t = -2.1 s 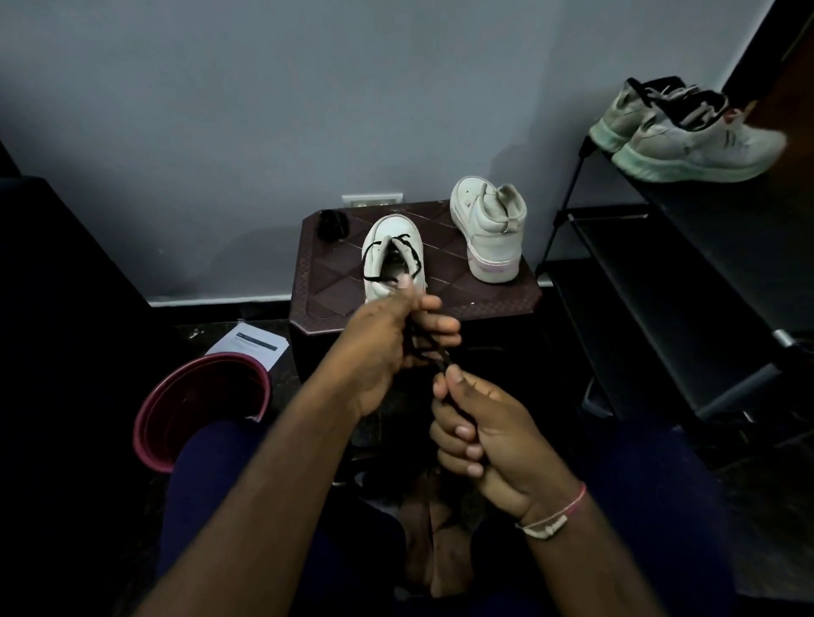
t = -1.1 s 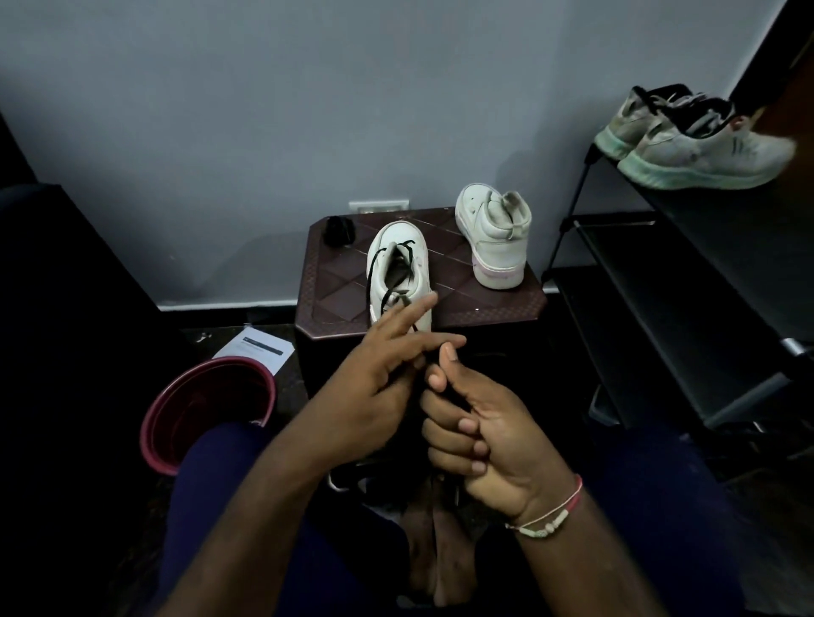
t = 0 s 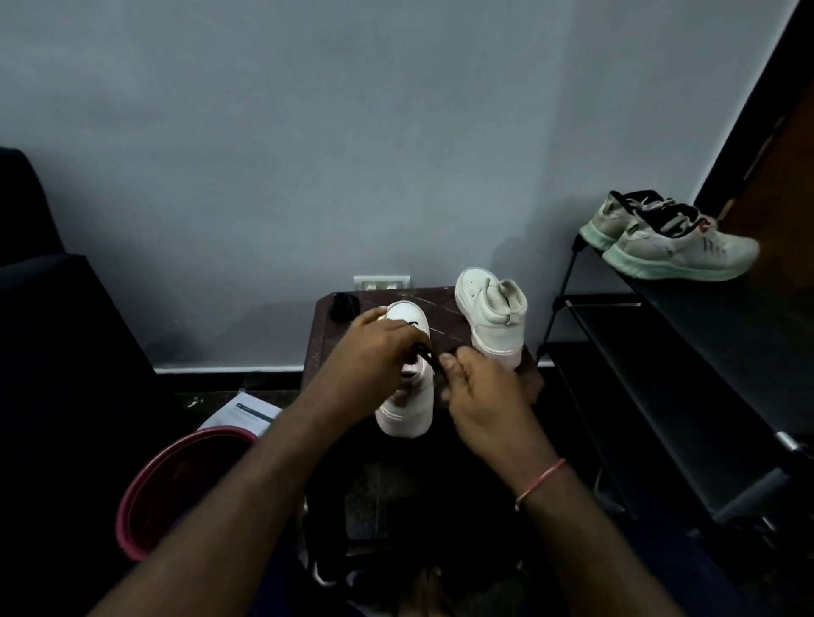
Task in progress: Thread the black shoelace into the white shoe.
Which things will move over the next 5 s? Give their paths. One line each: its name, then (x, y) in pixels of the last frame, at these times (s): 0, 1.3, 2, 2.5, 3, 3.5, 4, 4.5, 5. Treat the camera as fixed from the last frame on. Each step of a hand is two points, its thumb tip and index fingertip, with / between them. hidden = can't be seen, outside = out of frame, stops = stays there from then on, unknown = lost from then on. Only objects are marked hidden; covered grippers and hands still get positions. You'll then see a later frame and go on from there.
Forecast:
white high-top shoe: (407, 378) (402, 373) (400, 377) (398, 379) (398, 375) (402, 370) (383, 359) (391, 365) (384, 364)
black shoelace: (429, 356) (406, 332) (404, 324) (405, 330) (404, 320) (407, 324) (393, 346) (400, 351) (392, 340)
left hand: (396, 360)/(420, 351) (421, 342)/(426, 321) (407, 300)/(415, 302) (397, 315)/(415, 303) (395, 316)/(397, 305) (400, 327)/(402, 307) (389, 344)/(399, 330) (386, 346)/(386, 307) (382, 345)/(385, 351)
right hand: (444, 355)/(455, 385) (439, 297)/(432, 288) (409, 319)/(398, 314) (419, 328)/(414, 320) (409, 325)/(401, 323) (417, 324)/(409, 320) (400, 357)/(385, 340) (411, 355)/(399, 346) (401, 361)/(396, 367)

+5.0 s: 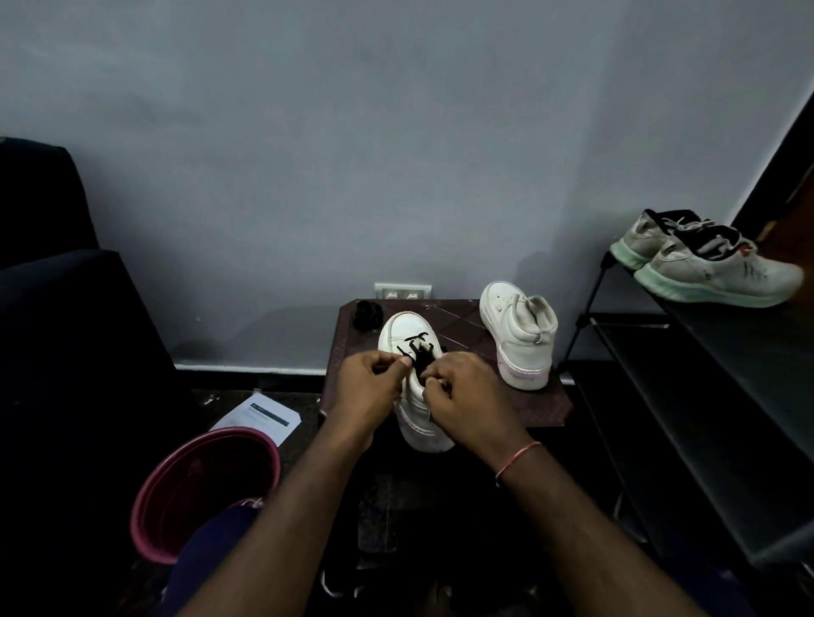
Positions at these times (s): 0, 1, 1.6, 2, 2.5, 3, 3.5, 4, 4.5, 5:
white high-top shoe: (415, 382) (415, 383) (417, 379) (415, 376) (409, 349) (402, 347) (356, 319) (360, 323) stops
black shoelace: (420, 355) (423, 357) (423, 346) hidden hidden hidden hidden hidden (361, 301) (361, 301)
white high-top shoe: (519, 335) (519, 335) (519, 335) (519, 335) (519, 335) (519, 335) (519, 335) (519, 335) (514, 334) (457, 382)
left hand: (408, 359)/(411, 365) (425, 359)/(414, 349) (410, 372)/(423, 357) (377, 356)/(378, 342) (379, 316)/(376, 285) (377, 359)/(373, 360) (371, 359)/(367, 376) (395, 370)/(382, 382) (420, 377)/(404, 379) (421, 376)/(401, 383)
right hand: (429, 378)/(422, 383) (433, 377)/(414, 344) (403, 395)/(415, 359) (391, 354)/(403, 344) (394, 329)/(400, 313) (385, 335)/(385, 323) (336, 310)/(340, 300) (321, 295)/(343, 289) (484, 314)/(503, 294) (434, 359)/(446, 340)

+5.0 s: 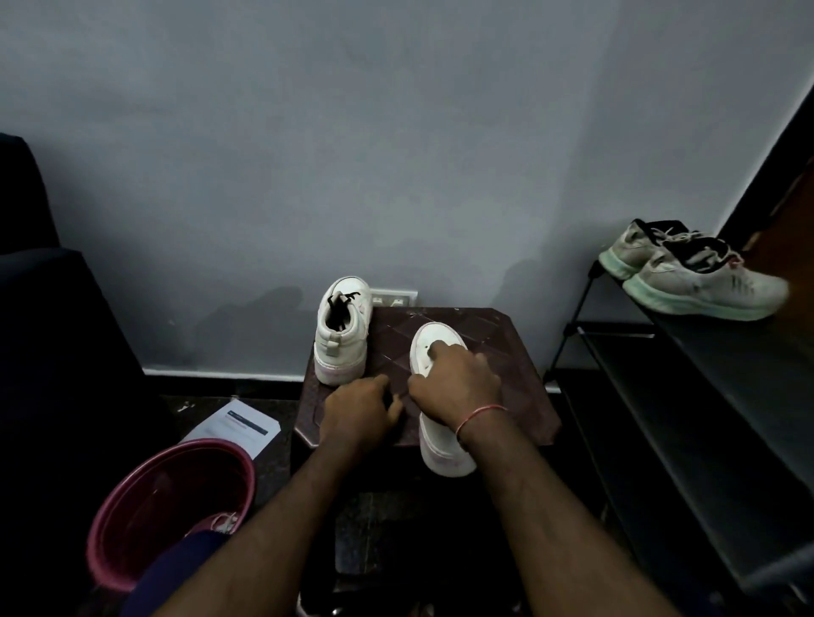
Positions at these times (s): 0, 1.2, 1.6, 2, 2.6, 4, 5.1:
white high-top shoe: (441, 401) (457, 413) (457, 413) (457, 413) (457, 413) (436, 444) (438, 443)
black shoelace: hidden (527, 335) (547, 337) (541, 368) (544, 285) (501, 370) (529, 365)
left hand: (404, 391)/(382, 398) (464, 305)/(472, 314) (472, 311)/(479, 301) (504, 318)/(515, 292) (477, 307)/(484, 313) (433, 369)/(436, 371) (440, 383)/(442, 386)
right hand: (418, 375)/(430, 353) (564, 305)/(567, 312) (588, 286)/(594, 307) (587, 279)/(578, 299) (647, 267)/(643, 245) (484, 378)/(479, 380) (463, 373)/(457, 376)

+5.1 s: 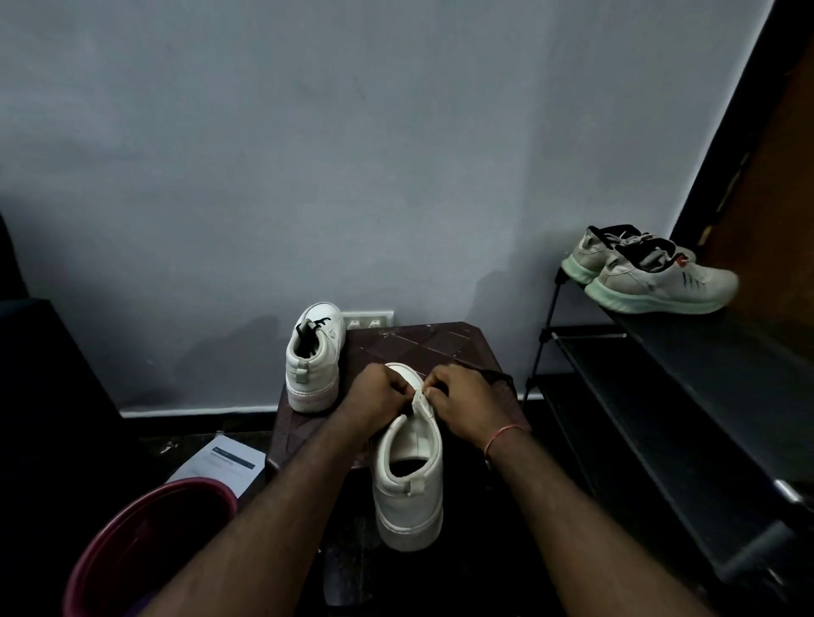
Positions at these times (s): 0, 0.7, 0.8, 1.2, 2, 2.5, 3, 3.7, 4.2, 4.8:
black shoelace: (490, 375) (474, 371) (474, 372) (400, 373) (367, 341) (425, 363) (382, 395) (382, 397) (384, 395) (363, 395)
left hand: (411, 400)/(412, 403) (391, 383)/(391, 382) (392, 383)/(391, 383) (362, 333)/(363, 333) (395, 274)/(392, 278) (408, 384)/(391, 385) (368, 393)/(367, 407) (365, 393)/(371, 408) (373, 394)/(376, 399) (334, 351)/(343, 358)
right hand: (430, 388)/(425, 392) (391, 388)/(388, 375) (392, 394)/(391, 390) (394, 398)/(406, 399) (393, 324)/(405, 301) (427, 280)/(423, 279) (394, 391)/(389, 394) (392, 402)/(390, 404) (387, 395)/(384, 397) (402, 382)/(405, 373)

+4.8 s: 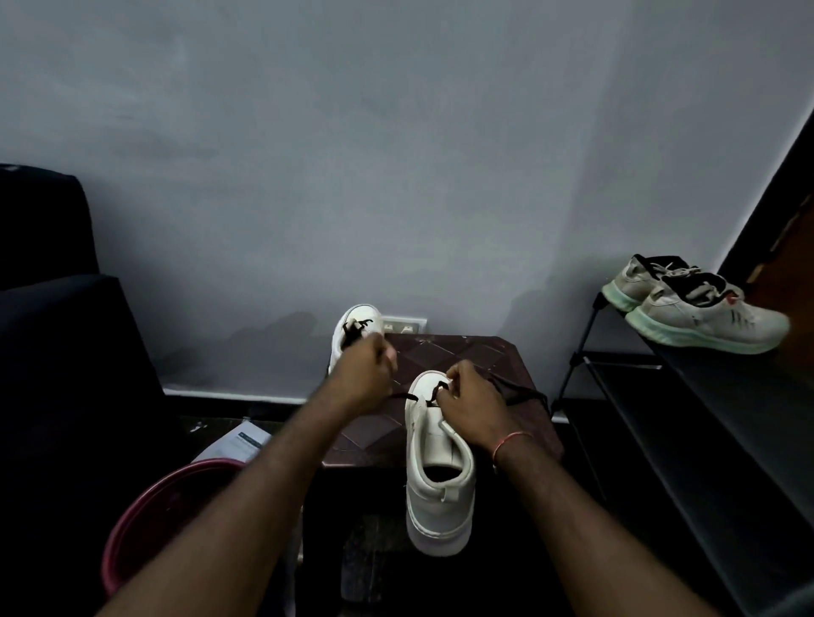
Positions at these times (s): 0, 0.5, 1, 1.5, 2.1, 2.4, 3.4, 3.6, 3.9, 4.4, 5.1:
white high-top shoe: (439, 464) (439, 465) (441, 467) (440, 467) (440, 465) (443, 466) (429, 446) (429, 455) stops
black shoelace: (407, 397) (414, 382) (430, 405) (431, 405) (412, 403) (441, 404) (429, 390) (437, 396) stops
left hand: (382, 352)/(392, 360) (402, 339)/(411, 355) (406, 402)/(408, 416) (412, 384)/(408, 398) (392, 391)/(373, 380) (413, 402)/(414, 404) (392, 368)/(396, 392) (419, 381)/(414, 401) (413, 380)/(408, 392) (415, 378)/(415, 390) (404, 372)/(405, 386)
right hand: (443, 389)/(446, 381) (433, 405)/(440, 397) (431, 406)/(436, 398) (430, 405)/(437, 396) (459, 407)/(451, 396) (473, 396)/(469, 395) (460, 394)/(466, 399) (455, 404)/(462, 409) (452, 401)/(458, 416) (457, 403)/(465, 418) (453, 396)/(466, 413)

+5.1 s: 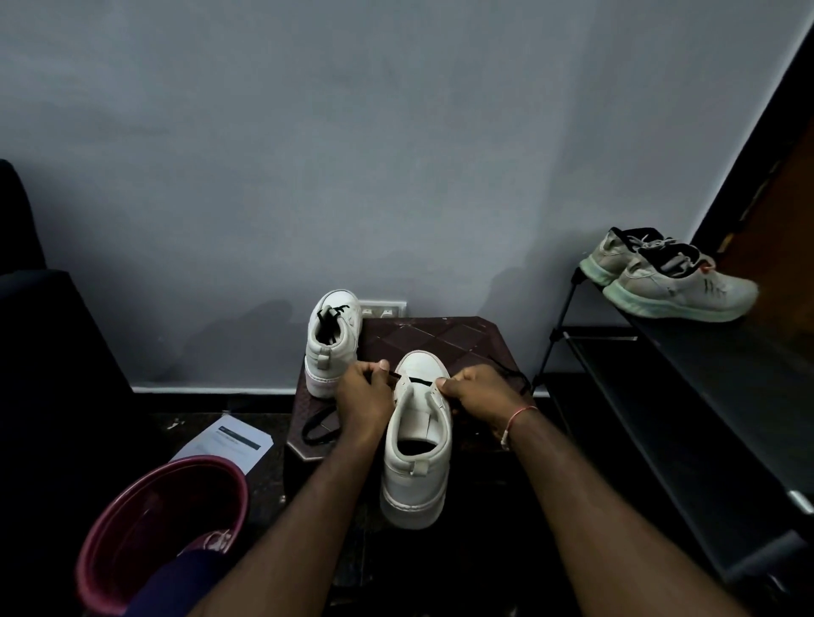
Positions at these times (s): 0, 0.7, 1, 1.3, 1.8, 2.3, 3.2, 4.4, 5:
white high-top shoe: (417, 440) (422, 437) (424, 437) (423, 436) (423, 435) (440, 421) (440, 421) (434, 425) (429, 421)
black shoelace: (420, 380) (422, 378) (424, 377) (429, 379) (429, 376) (434, 371) (484, 245) (431, 370) (432, 367)
left hand: (383, 358)/(385, 373) (375, 355)/(387, 378) (369, 362)/(384, 378) (382, 362)/(388, 371) (395, 357)/(390, 370) (412, 256)/(406, 263) (421, 58)/(440, 40) (405, 363)/(403, 374) (399, 352)/(403, 360)
right hand: (434, 380)/(448, 397) (434, 377)/(448, 395) (439, 378)/(456, 391) (463, 351)/(481, 361) (442, 381)/(452, 388) (454, 282)/(465, 285) (508, 73)/(492, 59) (451, 371)/(449, 360) (450, 370)/(450, 361)

